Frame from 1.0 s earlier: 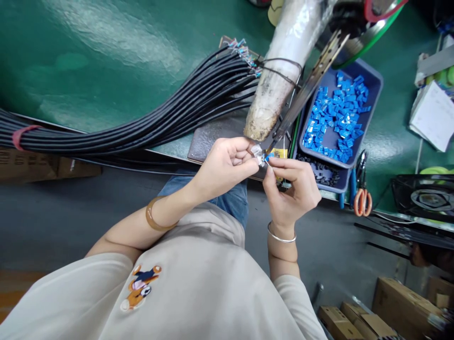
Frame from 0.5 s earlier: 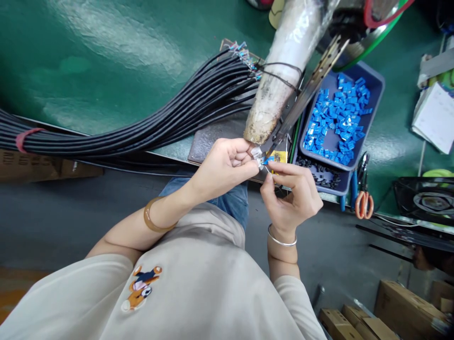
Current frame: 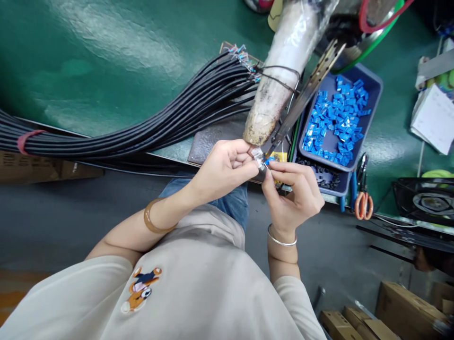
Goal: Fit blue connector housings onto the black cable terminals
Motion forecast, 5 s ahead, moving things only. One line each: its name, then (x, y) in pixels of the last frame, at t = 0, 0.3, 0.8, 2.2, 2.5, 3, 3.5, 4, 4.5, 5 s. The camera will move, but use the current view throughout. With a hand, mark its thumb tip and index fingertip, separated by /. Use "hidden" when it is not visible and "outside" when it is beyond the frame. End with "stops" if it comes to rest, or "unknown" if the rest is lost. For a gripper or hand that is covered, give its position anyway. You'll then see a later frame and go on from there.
black cable: (248, 162) (249, 163) (248, 163) (232, 185) (234, 181) (238, 176) (241, 168) (240, 170) (241, 169) (240, 182)
blue connector housing: (269, 161) (267, 163) (269, 163) (260, 185) (262, 183) (263, 174) (266, 165) (264, 168) (267, 164) (268, 181)
left hand: (259, 166)/(251, 170) (256, 169)/(250, 172) (259, 169)/(251, 171) (253, 190)/(248, 190) (251, 186)/(248, 187) (254, 178)/(252, 181) (255, 166)/(255, 171) (255, 168)/(253, 174) (256, 165)/(253, 172) (258, 186)/(256, 184)
right hand: (267, 172)/(269, 177) (266, 175)/(267, 181) (267, 172)/(268, 176) (261, 189)/(260, 191) (280, 188)/(283, 188) (264, 183)/(265, 184) (266, 178)/(267, 180) (265, 180)/(267, 188) (266, 178)/(266, 183) (274, 189)/(276, 195)

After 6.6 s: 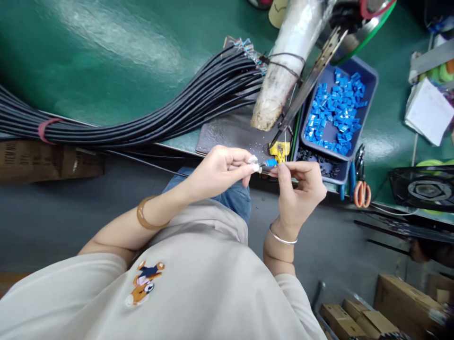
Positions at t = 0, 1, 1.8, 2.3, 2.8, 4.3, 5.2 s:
black cable: (245, 167) (244, 165) (241, 166) (243, 159) (246, 152) (242, 163) (243, 168)
blue connector housing: (271, 163) (272, 159) (270, 161) (269, 158) (274, 147) hidden (271, 158)
thin silver solder wire: (282, 159) (284, 160) (291, 165) (295, 162) (273, 155) hidden (282, 160)
left hand: (260, 169)/(251, 182) (259, 168)/(255, 175) (262, 171)/(257, 174) (261, 162)/(256, 169) (264, 151)/(259, 160) (255, 166)/(250, 175) (255, 169)/(252, 175)
right hand: (284, 165)/(284, 168) (285, 167)/(282, 160) (294, 173)/(292, 171) (290, 170)/(294, 167) (274, 163)/(275, 166) (267, 174)/(264, 160) (274, 174)/(273, 167)

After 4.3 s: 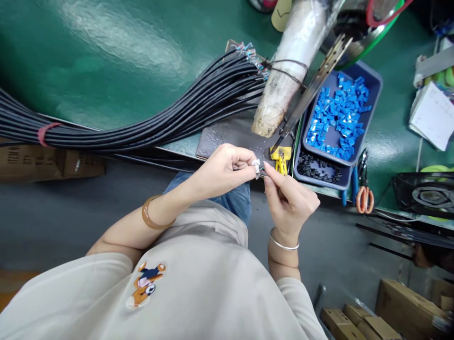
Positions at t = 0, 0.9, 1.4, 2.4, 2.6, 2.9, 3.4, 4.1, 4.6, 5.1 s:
black cable: (243, 168) (243, 173) (245, 177) (246, 161) (246, 158) (247, 157) (248, 156) (247, 161) (246, 169) (248, 161)
blue connector housing: hidden (271, 164) (273, 173) (273, 155) (274, 155) (275, 154) (274, 156) (273, 161) (275, 165) (272, 159)
thin silver solder wire: hidden (283, 166) (279, 165) (273, 164) (273, 163) (274, 162) hidden hidden hidden hidden
left hand: (256, 171)/(250, 181) (255, 174)/(252, 180) (262, 179)/(261, 180) (265, 159)/(262, 165) (265, 158)/(264, 163) (266, 157)/(265, 162) (267, 159)/(264, 165) (265, 164)/(260, 169) (263, 174)/(261, 178) (265, 163)/(262, 170)
right hand: (267, 179)/(264, 166) (275, 179)/(274, 173) (272, 178)/(270, 183) (272, 171)/(273, 172) (272, 170)/(273, 171) (273, 169)/(274, 170) (273, 169)/(273, 170) (273, 172)/(274, 172) (270, 174)/(272, 174) (271, 170)/(273, 171)

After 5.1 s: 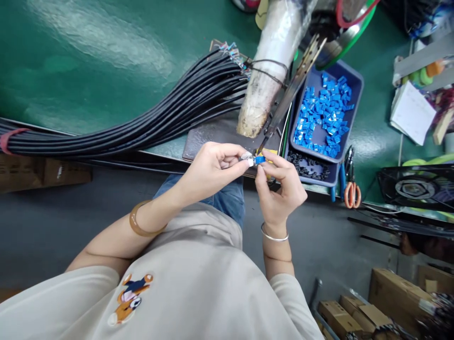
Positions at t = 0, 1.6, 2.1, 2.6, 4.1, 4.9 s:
black cable: (236, 162) (240, 162) (224, 186) hidden hidden hidden
blue connector housing: (260, 160) (261, 163) (245, 195) hidden hidden hidden
black cable: hidden hidden hidden (224, 140) (232, 176) (231, 178)
thin silver solder wire: hidden (276, 165) (303, 123) hidden (268, 156) (266, 158)
left hand: (253, 164)/(250, 171) (257, 166)/(251, 175) (238, 190)/(238, 190) (225, 145)/(228, 144) (255, 177)/(248, 179) (257, 192)/(245, 191)
right hand: (259, 171)/(260, 171) (270, 172)/(273, 173) (272, 174)/(271, 176) unknown

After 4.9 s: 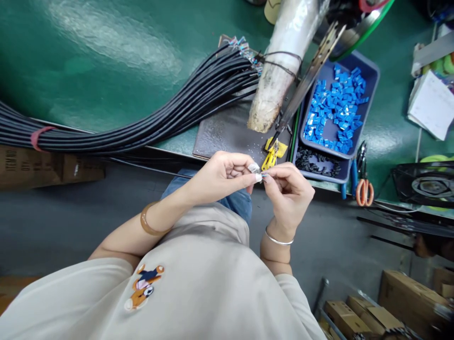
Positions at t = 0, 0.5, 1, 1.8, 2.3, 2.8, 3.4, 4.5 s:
black cable: (241, 174) (259, 177) (240, 162) (239, 166) (241, 170) (244, 171) (238, 168) (244, 162)
thin silver solder wire: (276, 153) (298, 160) (279, 149) (279, 146) (277, 149) (297, 171) hidden (303, 146)
left hand: (268, 187)/(255, 187) (263, 182)/(266, 188) (262, 167)/(253, 172) (264, 167)/(257, 171) (260, 172)/(260, 171) (257, 181)/(261, 182) (260, 175)/(257, 176) (264, 169)/(262, 166)
right hand: (263, 174)/(262, 176) (301, 174)/(301, 170) (277, 168)/(275, 165) (269, 168)/(268, 164) (267, 168)/(266, 165) (326, 184)/(328, 179) (342, 136)/(350, 138) (325, 151)/(337, 160)

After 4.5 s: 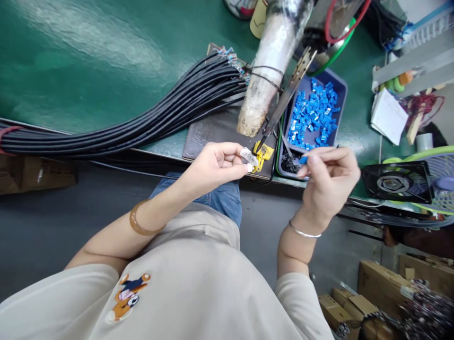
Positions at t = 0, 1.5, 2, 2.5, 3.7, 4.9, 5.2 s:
black cable: (234, 164) (234, 170) (233, 171) (233, 167) (233, 164) (232, 175) (232, 175)
blue connector housing: (304, 161) (260, 164) (262, 164) (261, 168) (259, 170) (264, 164) (255, 167)
thin silver solder wire: (287, 149) (266, 150) stops
left hand: (253, 171)/(251, 168) (249, 175)/(246, 176) (244, 179)/(244, 175) (251, 172)/(246, 170) (251, 168)/(246, 169) (250, 186)/(246, 187) (247, 184)/(246, 184)
right hand: (306, 154)/(316, 162) (265, 172)/(267, 172) (261, 176)/(262, 173) (268, 175)/(271, 175) (266, 178)/(269, 179) (260, 177)/(264, 175) (253, 181)/(256, 178)

